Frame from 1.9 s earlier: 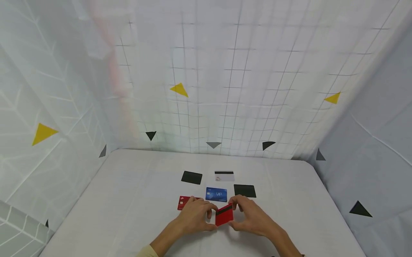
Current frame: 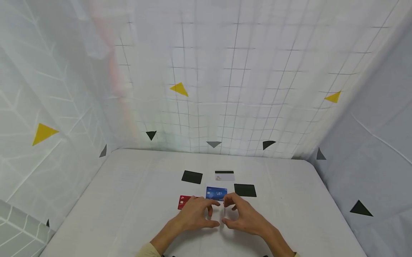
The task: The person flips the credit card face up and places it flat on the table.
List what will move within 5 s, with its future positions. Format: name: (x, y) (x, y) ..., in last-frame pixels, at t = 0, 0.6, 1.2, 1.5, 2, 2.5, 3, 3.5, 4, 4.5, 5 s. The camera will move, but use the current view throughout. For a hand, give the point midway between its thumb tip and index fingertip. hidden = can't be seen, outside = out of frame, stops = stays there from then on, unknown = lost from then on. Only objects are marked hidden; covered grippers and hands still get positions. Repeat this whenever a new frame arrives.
left hand: (224, 215) (224, 213) (223, 211) (222, 213) (222, 216) (221, 219) (221, 219) (221, 219) (226, 209) (240, 194) (241, 192)
right hand: (227, 210) (226, 212) (226, 213) (229, 214) (235, 219) (235, 221) (236, 222) (236, 221) (246, 205) (257, 193) (258, 192)

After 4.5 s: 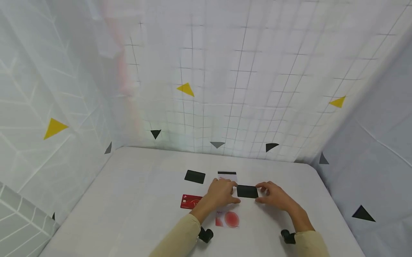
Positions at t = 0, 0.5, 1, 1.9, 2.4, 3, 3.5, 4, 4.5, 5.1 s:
right hand: (260, 195) (260, 193) (260, 194) (260, 194) (259, 194) (258, 190) (251, 185) (246, 186) (246, 188) (245, 191)

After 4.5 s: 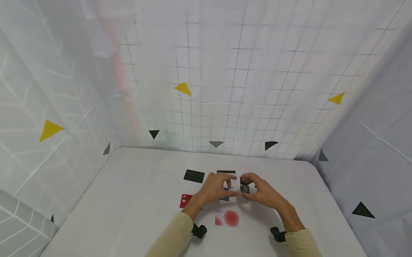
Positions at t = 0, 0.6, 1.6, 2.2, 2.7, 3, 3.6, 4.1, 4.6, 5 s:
black VIP card: (245, 186) (246, 189) (245, 194) stops
left hand: (242, 186) (243, 188) (240, 196) (240, 196) (240, 197) (240, 196) (227, 179) (223, 174) stops
right hand: (245, 187) (245, 190) (255, 197) (256, 197) (255, 198) (255, 197) (246, 180) (239, 174) stops

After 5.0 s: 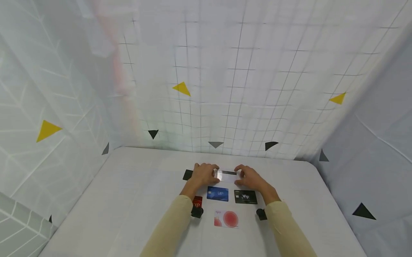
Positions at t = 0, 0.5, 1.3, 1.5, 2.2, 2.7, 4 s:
left hand: (223, 174) (224, 174) (224, 178) (225, 180) (229, 182) (230, 182) (224, 177)
right hand: (239, 177) (239, 177) (237, 174) (233, 173) (229, 176) (229, 178) (234, 180)

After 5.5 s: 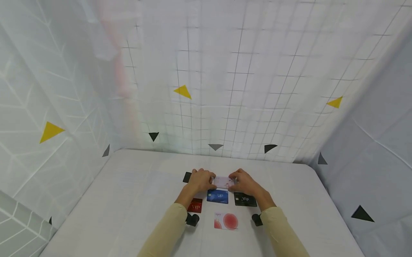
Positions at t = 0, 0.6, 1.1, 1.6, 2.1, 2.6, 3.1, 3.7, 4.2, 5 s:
plain black chip card: (187, 177) (187, 177) (187, 177) (187, 177) (193, 179) (194, 180) (194, 181) (195, 182) (197, 179) (197, 178)
left hand: (220, 182) (220, 182) (219, 182) (200, 178) (191, 179) (192, 180) (191, 180) (192, 180) (194, 179) (199, 182)
right hand: (232, 184) (232, 184) (230, 182) (213, 181) (203, 181) (204, 181) (204, 182) (204, 183) (206, 180) (201, 174)

